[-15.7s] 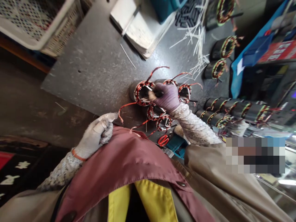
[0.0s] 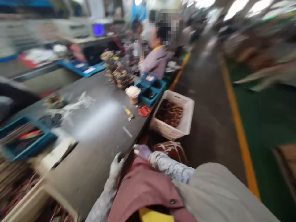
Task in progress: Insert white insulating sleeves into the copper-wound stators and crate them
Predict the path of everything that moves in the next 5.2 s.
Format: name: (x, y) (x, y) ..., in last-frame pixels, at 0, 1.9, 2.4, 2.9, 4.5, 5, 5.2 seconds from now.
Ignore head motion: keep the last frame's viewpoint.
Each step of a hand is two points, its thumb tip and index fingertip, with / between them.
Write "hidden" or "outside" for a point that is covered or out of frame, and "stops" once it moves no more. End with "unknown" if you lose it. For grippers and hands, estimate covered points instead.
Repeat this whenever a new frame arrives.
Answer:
copper-wound stator with yellow lacing: hidden (130, 82) (125, 76) (101, 96) hidden hidden (107, 111)
short stack of yellow-laced stators: (55, 102) hidden (105, 109) (103, 109) hidden hidden (113, 108)
yellow-handled awl: (129, 113) (129, 113) (129, 113) (129, 113) (131, 110) (136, 103) (127, 100)

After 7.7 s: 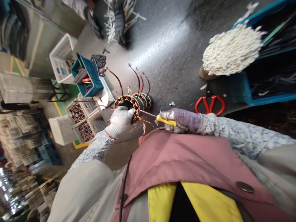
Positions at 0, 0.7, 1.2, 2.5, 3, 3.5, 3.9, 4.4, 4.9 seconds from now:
copper-wound stator with yellow lacing: (128, 108) (127, 108) (127, 108) (124, 108) (118, 102) (123, 104) (122, 104) (123, 103) (123, 105)
yellow-handled awl: (161, 118) (160, 113) (161, 115) hidden (165, 112) (154, 120) (152, 121) (155, 119) (154, 120)
left hand: (137, 121)/(133, 115) (135, 120)/(132, 114) (136, 121)/(132, 115) (134, 120)/(130, 113) (127, 114)/(123, 108) (124, 118)/(127, 106) (128, 116)/(126, 105) (129, 117)/(126, 106) (129, 117)/(125, 107)
right hand: (155, 116)/(158, 125) (158, 117)/(158, 116) (159, 118)/(156, 118) (144, 111)/(142, 109) (164, 114)/(162, 108) (152, 123)/(152, 117) (152, 124)/(152, 118) (152, 122)/(153, 120) (153, 123)/(152, 116)

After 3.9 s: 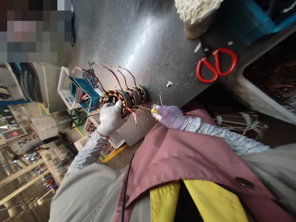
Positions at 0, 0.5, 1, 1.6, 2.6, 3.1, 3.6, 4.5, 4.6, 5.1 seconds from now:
copper-wound stator with yellow lacing: (117, 103) (117, 102) (118, 105) (116, 104) (112, 104) (115, 104) (111, 105) (113, 105) (113, 105) (108, 103)
yellow-handled awl: (154, 111) (155, 107) (155, 109) hidden (150, 96) (149, 94) (137, 98) (155, 99) (155, 98) (142, 94)
left hand: (127, 114)/(121, 103) (128, 114)/(121, 104) (128, 114)/(121, 106) (128, 113)/(120, 105) (124, 111)/(112, 106) (126, 111)/(116, 108) (123, 115)/(116, 110) (121, 114)/(116, 109) (122, 114)/(116, 109) (120, 110)/(110, 105)
right hand: (154, 114)/(153, 108) (152, 111)/(154, 109) (154, 112)/(153, 106) (137, 104)/(137, 104) (149, 97)/(151, 97) (148, 95)/(151, 94) (139, 98)/(140, 100) (153, 99)/(156, 101) (152, 98)/(155, 99) (141, 96)/(143, 96)

